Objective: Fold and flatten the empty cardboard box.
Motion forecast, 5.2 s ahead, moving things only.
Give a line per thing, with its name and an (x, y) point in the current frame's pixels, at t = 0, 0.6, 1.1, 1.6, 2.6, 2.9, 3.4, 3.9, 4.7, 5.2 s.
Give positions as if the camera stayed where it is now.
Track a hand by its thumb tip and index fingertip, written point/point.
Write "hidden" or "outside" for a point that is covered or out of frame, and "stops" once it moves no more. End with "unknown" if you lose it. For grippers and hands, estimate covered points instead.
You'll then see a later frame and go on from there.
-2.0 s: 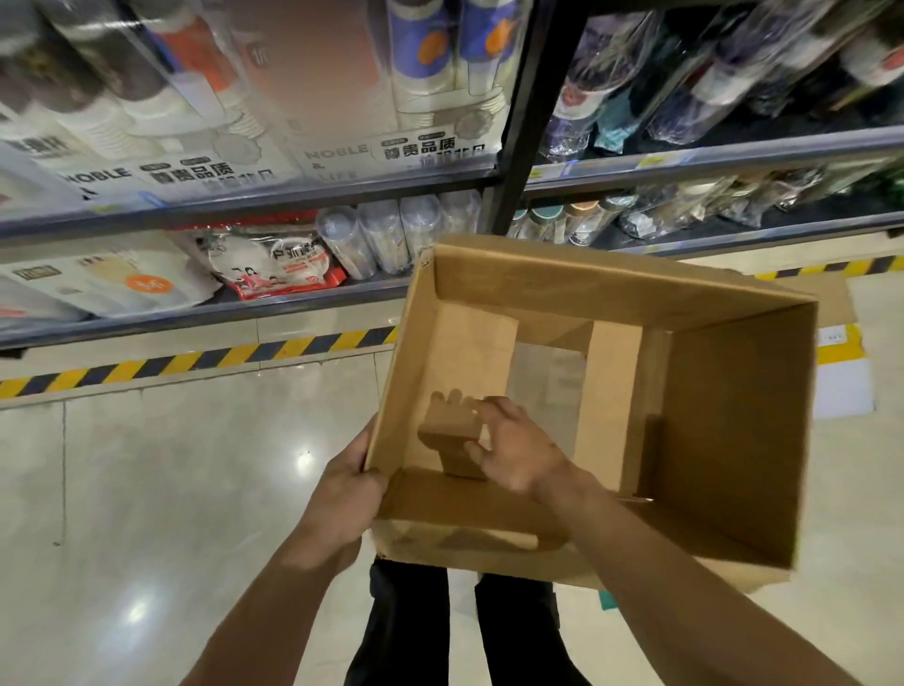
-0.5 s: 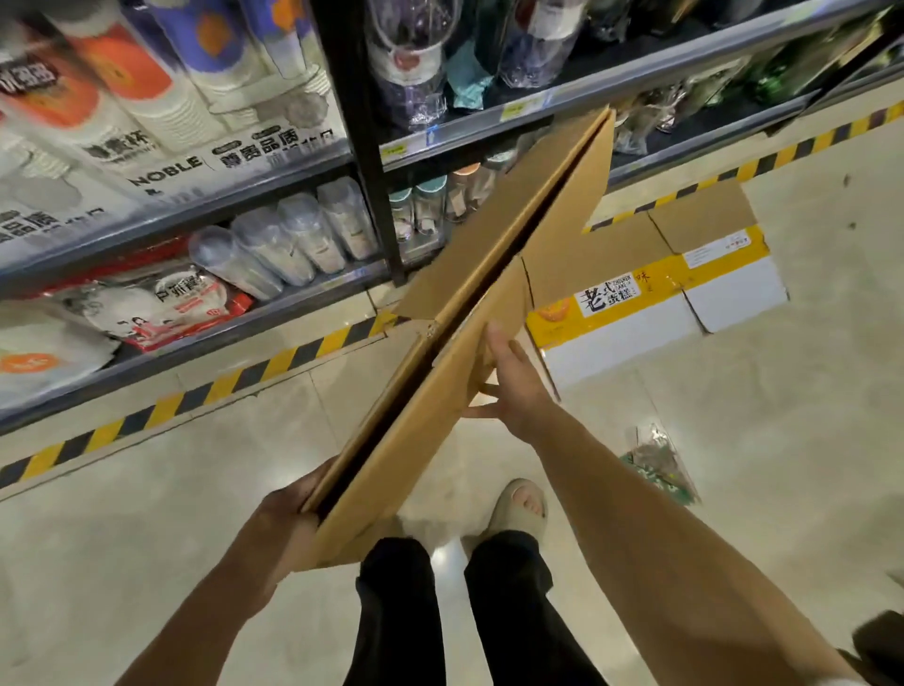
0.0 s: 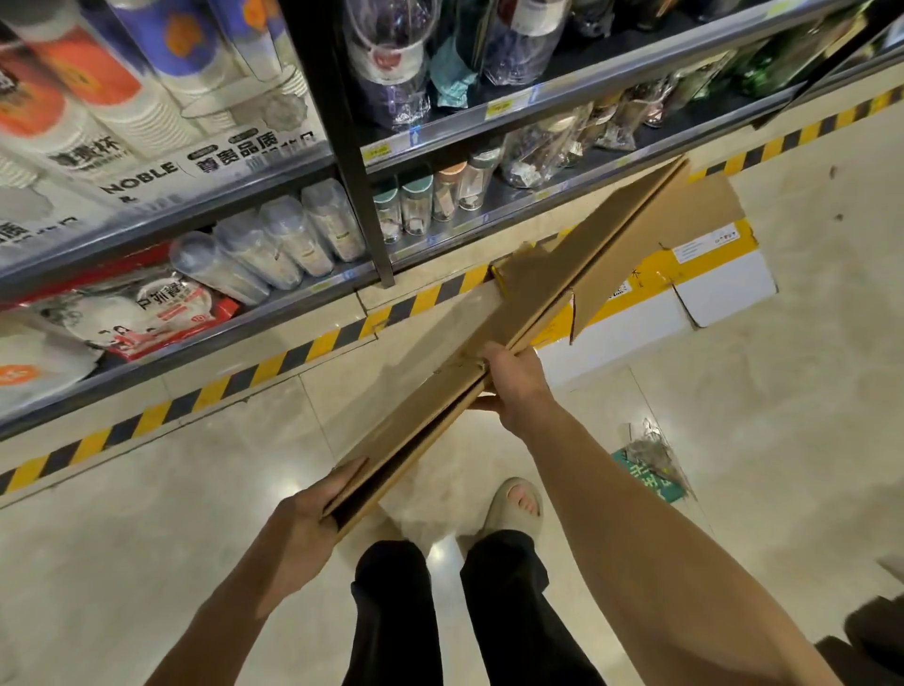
brown cardboard box: (501, 339) (524, 332) (632, 282) (645, 306) (793, 223) (759, 224) (706, 240) (643, 266) (626, 282) (638, 278)
left hand: (341, 508)/(367, 458) (499, 450)/(485, 340) (514, 376)/(554, 306) (553, 355)/(591, 269) (765, 157)/(772, 120) (695, 156)/(700, 139) (653, 185)/(643, 179) (601, 221)/(600, 214) (597, 233)/(590, 224) (613, 234)/(598, 233)
right hand: (478, 352)/(482, 341) (494, 371)/(494, 347) (607, 343)/(584, 328) (756, 324)/(721, 342) (895, 333)/(846, 358) (850, 321)/(835, 343) (771, 307)/(760, 331) (707, 303)/(705, 321) (665, 324)/(660, 350) (666, 324)/(670, 335)

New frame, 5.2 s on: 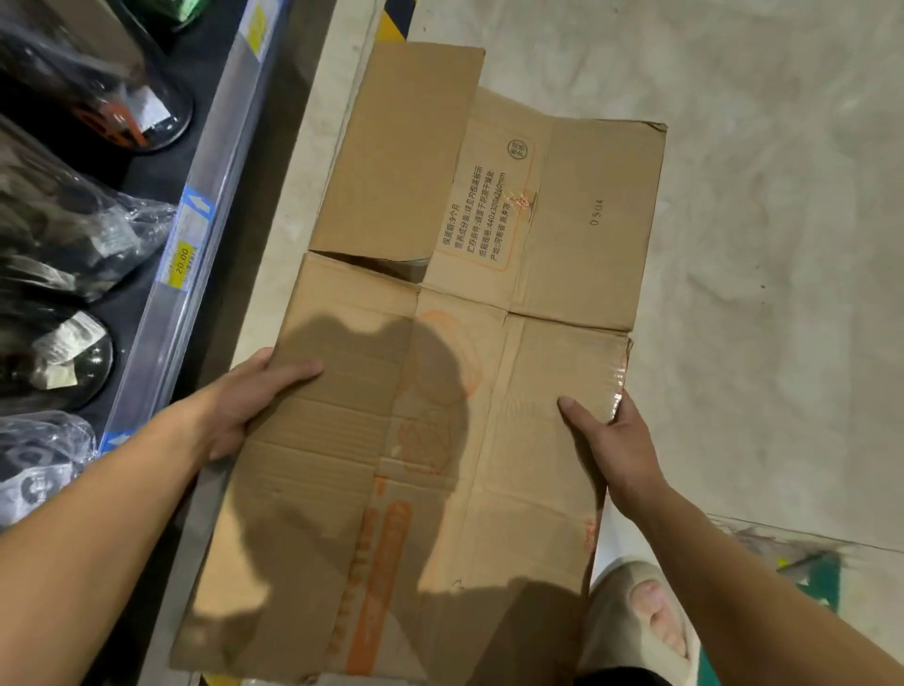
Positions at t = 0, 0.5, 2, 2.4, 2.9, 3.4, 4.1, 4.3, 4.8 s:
right hand: (562, 396)/(581, 384) (563, 406)/(576, 404) unknown

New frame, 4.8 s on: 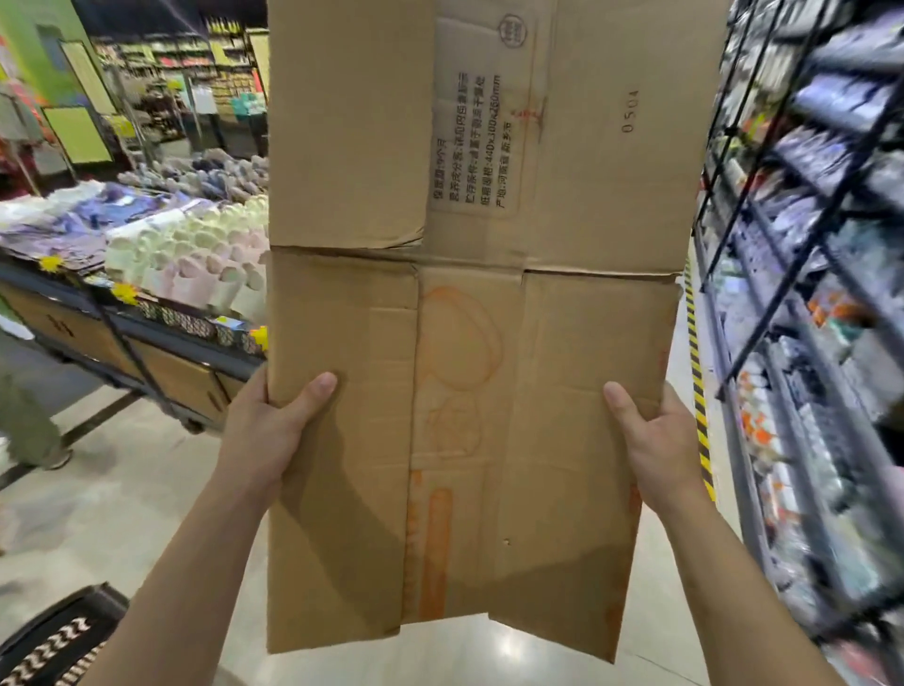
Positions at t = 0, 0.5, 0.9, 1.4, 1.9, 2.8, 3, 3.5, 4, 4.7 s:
brown cardboard box: (477, 304) (557, 218) (567, 186) (570, 168) (569, 170) (560, 222) (553, 238) (538, 288) (530, 329) (527, 346)
left hand: (339, 379)/(315, 365) (468, 251)/(445, 252) (499, 210)/(486, 210) (518, 183)/(508, 183) (523, 184)/(517, 183) (527, 222)/(521, 226) (522, 239)/(516, 242) (514, 287)/(508, 291) (506, 329)/(501, 331) (504, 343)/(495, 344)
right hand: (617, 380)/(623, 369) (649, 264)/(650, 265) (633, 233)/(637, 233) (618, 201)/(622, 202) (606, 193)/(613, 195) (586, 236)/(592, 240) (579, 252)/(583, 255) (561, 299)/(565, 304) (552, 338)/(556, 343) (547, 354)/(553, 360)

